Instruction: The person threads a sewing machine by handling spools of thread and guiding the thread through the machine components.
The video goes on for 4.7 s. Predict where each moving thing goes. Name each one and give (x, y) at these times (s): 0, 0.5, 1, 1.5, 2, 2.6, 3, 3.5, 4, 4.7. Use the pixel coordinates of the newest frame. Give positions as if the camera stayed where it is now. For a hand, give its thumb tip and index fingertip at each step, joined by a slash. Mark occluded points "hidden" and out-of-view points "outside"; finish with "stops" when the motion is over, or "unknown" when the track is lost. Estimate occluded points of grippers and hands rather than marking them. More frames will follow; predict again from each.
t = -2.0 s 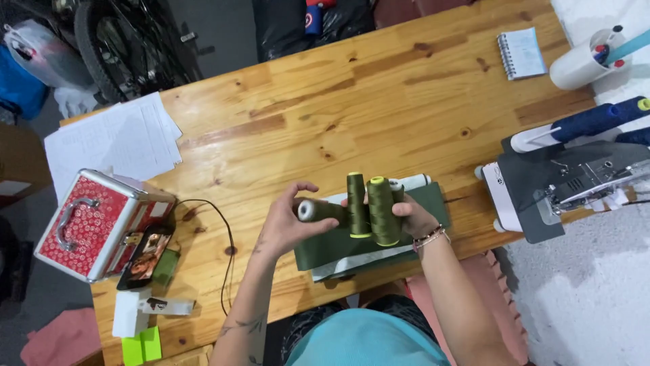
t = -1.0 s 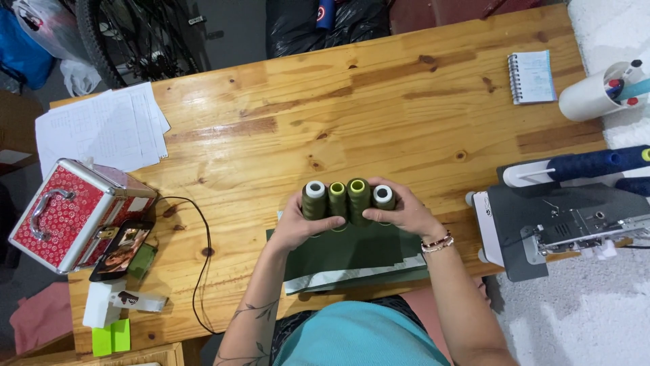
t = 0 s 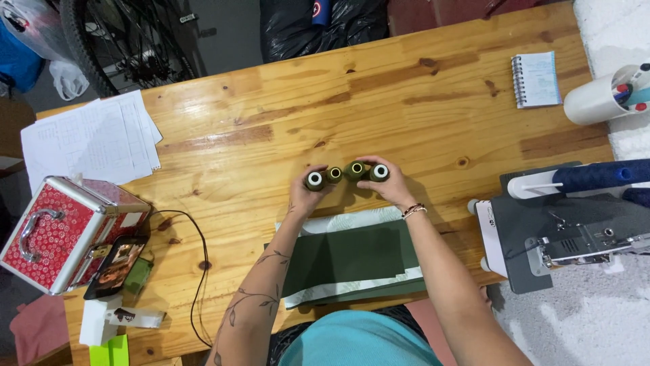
olive thread cone with white core: (315, 181) (309, 188) (310, 186) (287, 192) (186, 343) outside outside outside outside outside
left hand: (335, 188)/(328, 167) (322, 201)/(306, 165) (320, 198)/(311, 170) (298, 201)/(282, 182) (207, 343)/(168, 336) outside outside outside outside outside
right hand: (352, 187)/(356, 159) (362, 195)/(382, 159) (365, 216)/(371, 212) (335, 226)/(341, 226) (191, 345)/(191, 348) outside outside outside outside outside

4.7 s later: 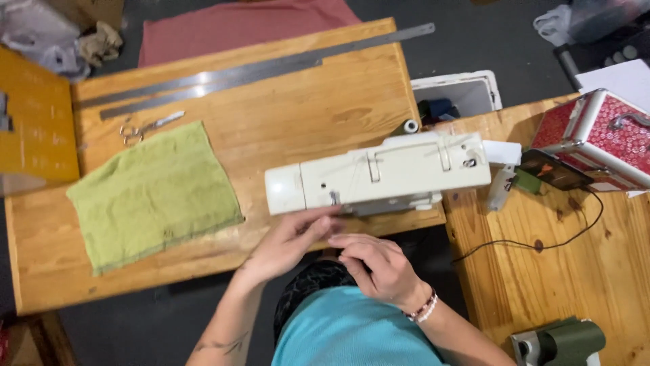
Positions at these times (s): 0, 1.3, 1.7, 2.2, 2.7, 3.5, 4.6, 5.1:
white plastic bobbin box: (502, 154) (502, 154) (502, 154) (502, 154) (502, 154) (562, 179) (386, 199) (377, 193)
small white tube with dark label: (501, 188) (501, 188) (501, 188) (501, 188) (500, 185) hidden (496, 203) (496, 203)
left hand: (328, 221)/(343, 208) (332, 212)/(344, 213) (344, 228)/(347, 229) (228, 194)/(226, 187) (531, 248)/(528, 241) (558, 203)/(557, 169) (353, 188)/(368, 172) (336, 158)/(394, 166)
right hand: (344, 257)/(342, 254) (323, 195)/(327, 191) (343, 200)/(343, 196) (493, 191)/(493, 188) (492, 193)/(508, 188) (521, 219)/(600, 189) (374, 254)/(443, 176) (372, 264)/(436, 174)

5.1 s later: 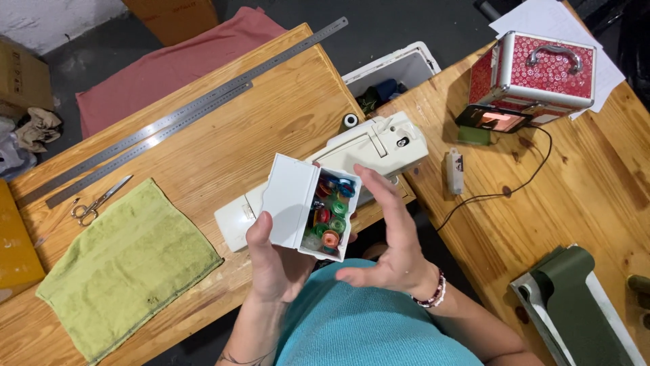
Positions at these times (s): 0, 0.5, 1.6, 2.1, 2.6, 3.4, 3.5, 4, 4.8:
white plastic bobbin box: (315, 208) (315, 243) (303, 253) (304, 262) (308, 260) (317, 255) (317, 256) (323, 250) (315, 248)
blue plastic bobbin: hidden hidden hidden (372, 235) (353, 233) hidden hidden hidden hidden
orange plastic bobbin: (330, 239) (336, 275) (333, 287) (327, 297) (335, 291) (337, 285) stops
left hand: (253, 194)/(323, 177) (280, 260)/(317, 236) (262, 272)/(323, 203) (254, 284)/(323, 211) (268, 285)/(328, 209) (291, 278)/(336, 255) (292, 279)/(336, 260) (296, 267)/(338, 236) (299, 273)/(335, 237)
right hand: (330, 278)/(363, 172) (374, 239)/(370, 230) (339, 238)/(336, 225) (377, 239)/(383, 228) (353, 239)/(369, 229) (341, 283)/(333, 273) (342, 283)/(335, 275) (347, 283)/(348, 285) (330, 274)/(327, 261)

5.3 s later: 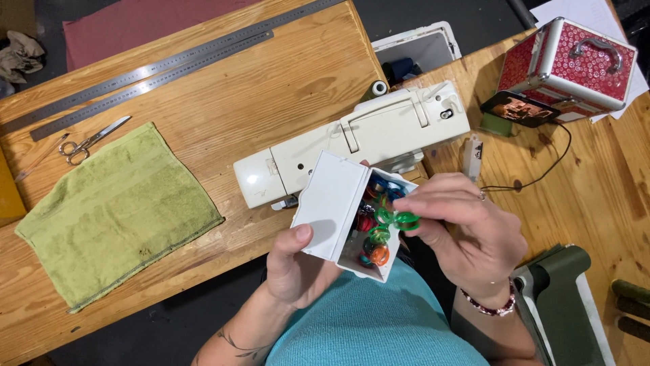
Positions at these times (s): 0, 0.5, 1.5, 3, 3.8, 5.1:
white plastic bobbin box: (352, 217) (340, 226) (329, 207) (343, 208) stops
green plastic bobbin: (406, 220) (429, 125) (396, 126) stops
orange plastic bobbin: (379, 255) (366, 265) (361, 239) (354, 249) stops
left hand: (310, 229)/(355, 194) (289, 241)/(345, 172) (285, 234)/(324, 158) (307, 234)/(352, 195) (298, 230)/(343, 162) (299, 220)/(359, 165)
right hand: (412, 225)/(412, 203) (424, 131)/(431, 116) (431, 154)/(426, 145) (396, 270)/(374, 252) (406, 218)/(382, 198) (408, 207)/(391, 193)

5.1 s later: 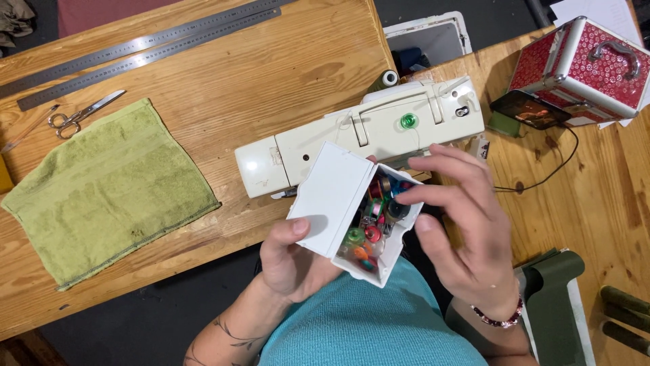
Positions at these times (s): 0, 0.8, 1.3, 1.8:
white plastic bobbin box: (354, 212) (392, 232) (505, 188) (477, 111)
left hand: (308, 222)/(371, 163) (393, 247)/(388, 169) (408, 263)/(417, 191) (429, 281)/(400, 277)
right hand: (424, 214)/(405, 196) (409, 219)/(392, 166) (551, 178)/(529, 143) (480, 118)/(479, 121)

